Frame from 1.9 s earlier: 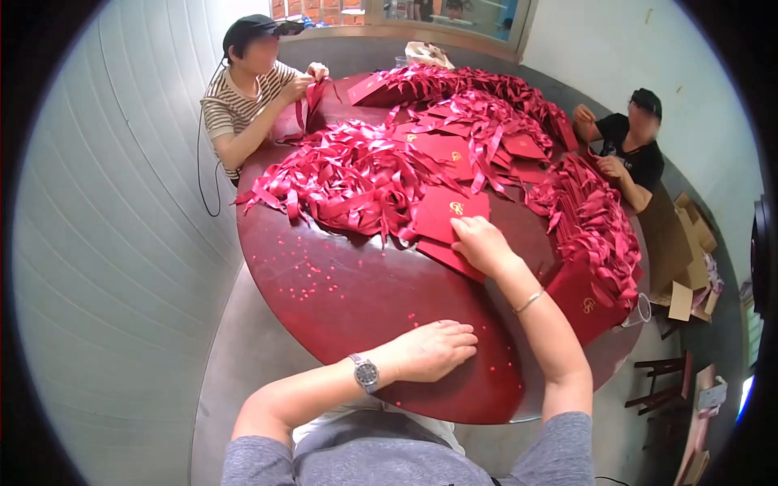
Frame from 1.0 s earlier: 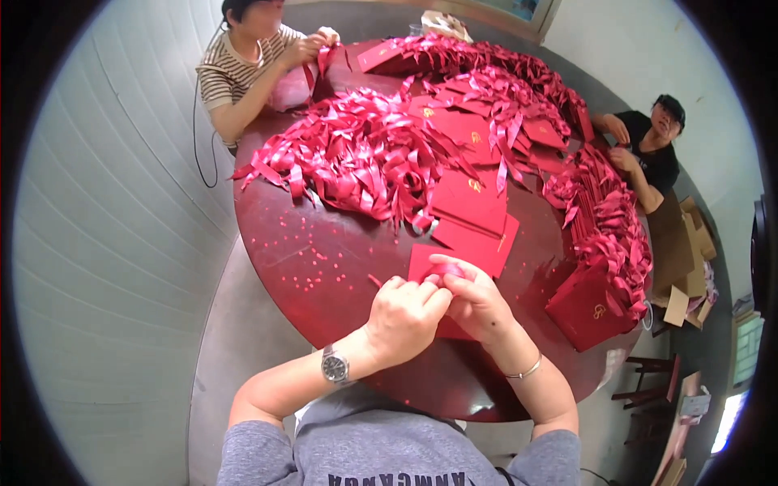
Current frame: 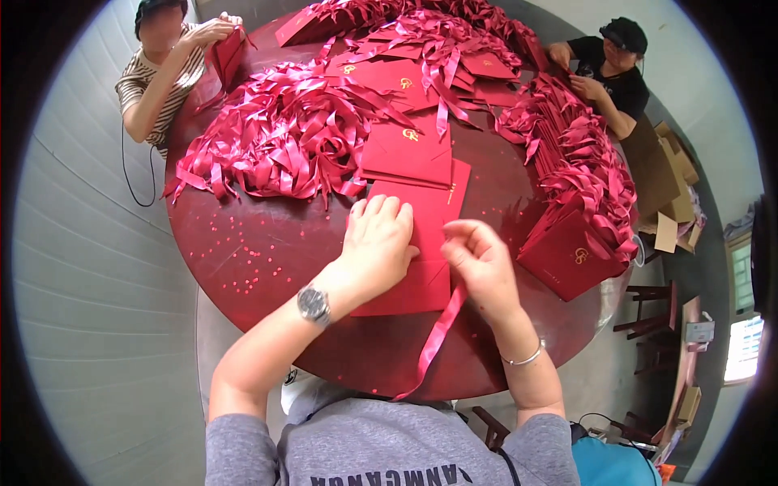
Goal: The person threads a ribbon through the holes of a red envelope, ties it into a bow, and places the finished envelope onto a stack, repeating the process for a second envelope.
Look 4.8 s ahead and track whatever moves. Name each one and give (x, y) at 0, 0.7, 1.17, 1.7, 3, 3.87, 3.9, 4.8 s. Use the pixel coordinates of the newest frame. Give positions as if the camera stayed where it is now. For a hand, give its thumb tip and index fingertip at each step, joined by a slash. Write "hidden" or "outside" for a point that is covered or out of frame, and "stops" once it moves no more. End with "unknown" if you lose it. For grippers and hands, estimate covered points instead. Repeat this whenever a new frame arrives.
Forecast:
red paper gift bag with gold logo: (411, 270) (396, 284) (395, 285) (395, 283) (394, 277) stops
pink satin ribbon: (442, 326) (449, 343) (446, 340) (451, 334) (457, 322) stops
left hand: (411, 244)/(407, 219) (402, 244)/(411, 240) (401, 249)/(411, 249) (406, 246)/(413, 237) (408, 251)/(413, 248) (404, 252)/(408, 248) (404, 252)/(408, 249) (396, 249)/(406, 243)
right hand: (444, 246)/(444, 230) (427, 266)/(431, 257) (426, 260)/(429, 250) (426, 244)/(431, 241) (428, 246)/(430, 241) (427, 249)/(429, 244) (426, 248)/(428, 244) (422, 260)/(423, 252)

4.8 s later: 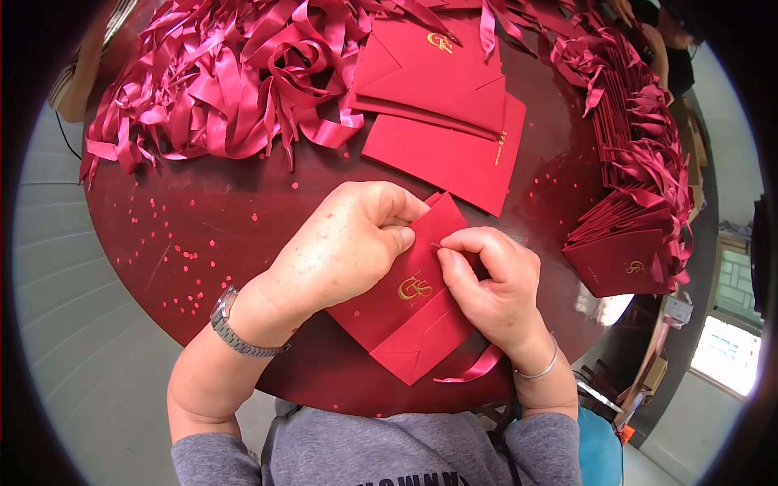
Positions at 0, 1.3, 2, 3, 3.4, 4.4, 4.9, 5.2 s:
red paper gift bag with gold logo: (411, 298) (409, 298) (406, 299) (442, 305) (458, 321) (420, 334) (423, 334) (420, 342)
pink satin ribbon: (489, 357) (487, 356) (484, 359) hidden hidden (492, 377) (494, 370) (492, 370)
left hand: (405, 232)/(418, 215) (412, 250)/(416, 227) (410, 247)/(417, 233) (466, 240)/(461, 225) (467, 266)/(469, 259) (436, 250)/(445, 244) (415, 254)/(427, 248) (394, 241)/(408, 238)
right hand: (445, 251)/(448, 242) (453, 247)/(458, 243) (440, 254)/(444, 251) (444, 232)/(461, 223) (466, 226)/(465, 199) (446, 269)/(459, 252) (432, 278)/(444, 259) (432, 281)/(443, 269)

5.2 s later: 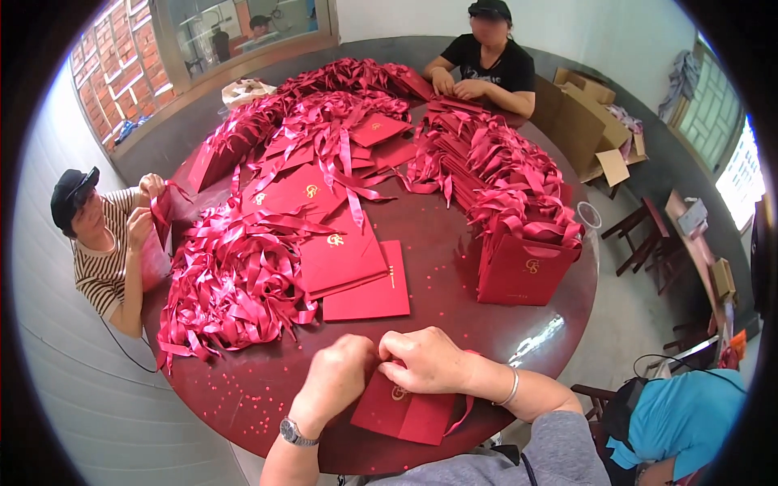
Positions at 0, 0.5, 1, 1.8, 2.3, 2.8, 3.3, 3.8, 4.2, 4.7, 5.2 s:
red paper gift bag with gold logo: (404, 403) (407, 403) (407, 399) (401, 391) (394, 387) (393, 386) (405, 388) (417, 380) stops
pink satin ribbon: (469, 401) (463, 393) (462, 388) (450, 378) (442, 376) (441, 375) (453, 372) (465, 366) stops
left hand: (362, 355)/(367, 350) (335, 335)/(333, 331) (318, 327)/(316, 309) outside outside outside outside outside outside/(415, 480) (392, 478)/(421, 461) (396, 479)/(424, 470)
right hand: (385, 364)/(389, 355) (387, 360)/(391, 352) (388, 358)/(388, 348) (382, 353)/(381, 344) (378, 350)/(377, 339) (378, 350)/(376, 339) (385, 350)/(385, 341) (394, 341)/(395, 330) stops

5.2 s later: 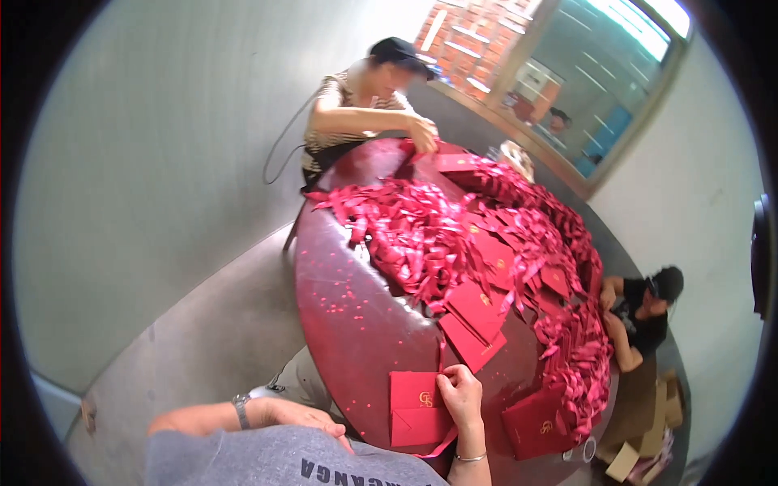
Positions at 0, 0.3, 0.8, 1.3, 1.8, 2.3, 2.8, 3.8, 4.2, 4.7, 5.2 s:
red paper gift bag with gold logo: (419, 407) (415, 408) (415, 412) (419, 391) (418, 391) (419, 394) (427, 381) (425, 387) (422, 390) (422, 395) (406, 405)
pink satin ribbon: (451, 435) (448, 435) (448, 439) (444, 433) (451, 367) (450, 370) (460, 389) (447, 388) (443, 391) (449, 391) (443, 375)
left hand: (339, 431)/(345, 452) (333, 431)/(343, 452) (329, 429)/(342, 444) (421, 345)/(431, 335) (452, 335)/(450, 336) (409, 368)/(410, 358) (416, 348)/(413, 345) (417, 350)/(414, 347) (417, 354)/(416, 349) (416, 357)/(416, 353) (401, 374)/(406, 368)
right hand: (443, 375)/(450, 372) (437, 377)/(444, 373) (439, 380)/(445, 377) (450, 369)/(459, 367) (448, 375)/(458, 369) (449, 373)/(457, 370) (431, 450)/(426, 439) (408, 455)/(407, 441) (396, 452)/(398, 448) (405, 430)/(403, 419) (423, 384)/(424, 382)

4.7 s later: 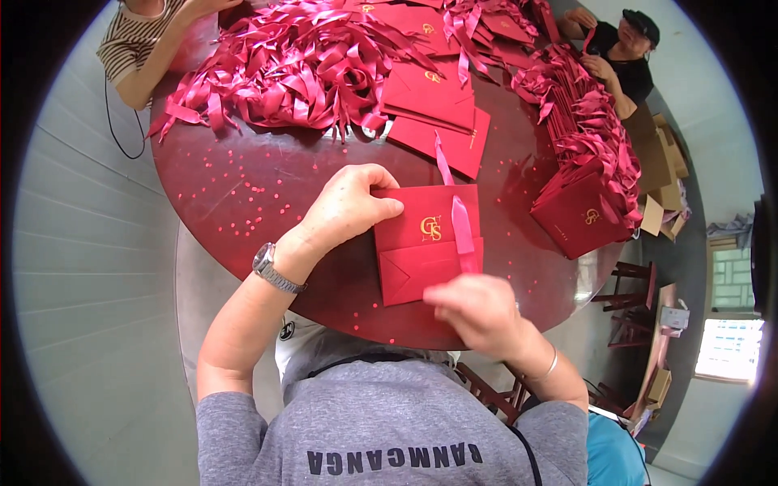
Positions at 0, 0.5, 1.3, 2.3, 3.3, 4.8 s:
red paper gift bag with gold logo: (428, 243) (418, 269) (416, 259) (427, 260) (429, 249) (443, 255)
pink satin ribbon: (462, 231) (437, 211) (454, 224) (436, 181) (428, 172) (443, 196)
left hand: (391, 200)/(388, 193) (387, 233)/(389, 221) (387, 229)/(388, 231) (392, 227)/(396, 221) (388, 216)/(394, 205) (403, 228)/(405, 221)
right hand: (437, 314)/(427, 305) (421, 229)/(421, 226) (412, 235)/(414, 228) (411, 217)/(413, 212) (409, 211)/(413, 210) (412, 253)/(427, 232)

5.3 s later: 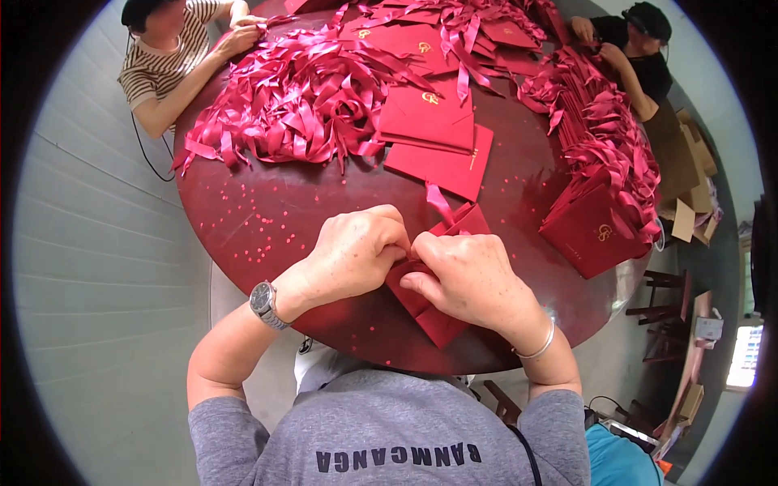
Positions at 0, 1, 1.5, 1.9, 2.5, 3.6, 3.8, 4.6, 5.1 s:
red paper gift bag with gold logo: (440, 286) (442, 281) (447, 279) (448, 280) (459, 285) (445, 237) (445, 237) (440, 245) (443, 245)
pink satin ribbon: (447, 221) (440, 271) (418, 256) (423, 252) (435, 253) (392, 179) stops
pink satin ribbon: hidden hidden hidden hidden hidden (428, 345) (445, 311) (453, 303) (455, 300)
left hand: (395, 251)/(395, 251) (367, 220)/(367, 220) (333, 185)/(331, 187) (339, 192)/(342, 177) (397, 281)/(396, 255) (428, 330)/(434, 307) (428, 250)/(427, 221) (430, 213)/(438, 206) (441, 218)/(441, 206)
right hand: (409, 283)/(429, 258) (481, 262)/(489, 244) (451, 328)/(460, 298) (450, 327)/(460, 297) (497, 291)/(502, 263) (437, 315)/(434, 283) (481, 291)/(480, 284) (459, 207)/(461, 205) (457, 215)/(460, 215)

